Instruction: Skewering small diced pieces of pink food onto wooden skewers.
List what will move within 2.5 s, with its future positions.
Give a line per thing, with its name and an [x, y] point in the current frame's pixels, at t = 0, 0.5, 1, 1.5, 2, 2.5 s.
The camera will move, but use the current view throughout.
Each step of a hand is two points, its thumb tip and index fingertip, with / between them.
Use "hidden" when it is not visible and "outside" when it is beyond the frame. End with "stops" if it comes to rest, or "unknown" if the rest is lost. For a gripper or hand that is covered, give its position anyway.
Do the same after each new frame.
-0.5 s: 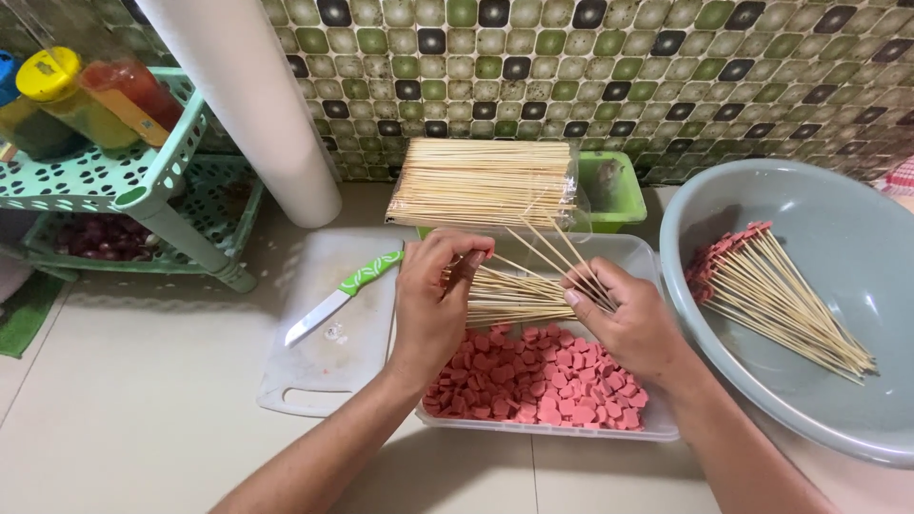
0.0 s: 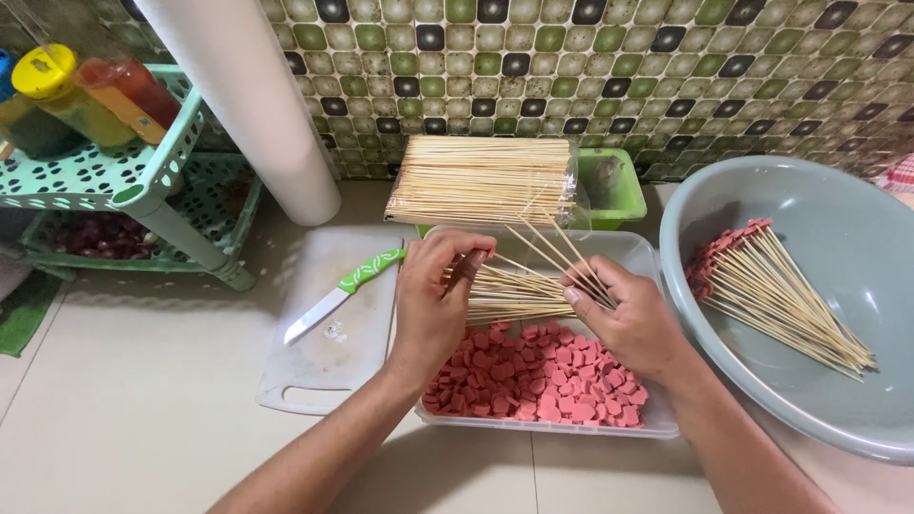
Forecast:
small bunch of wooden skewers: [567, 264] [567, 264] [569, 260] [502, 244] [494, 257] [496, 254]
left hand: [483, 251]/[498, 241] [458, 243]/[477, 228] [556, 379]/[548, 369] [563, 397]/[543, 395] stops
right hand: [573, 296]/[562, 285] [574, 294]/[563, 282] [575, 276]/[561, 281] [521, 261]/[519, 268] [513, 268]/[508, 272] [518, 265]/[513, 272]

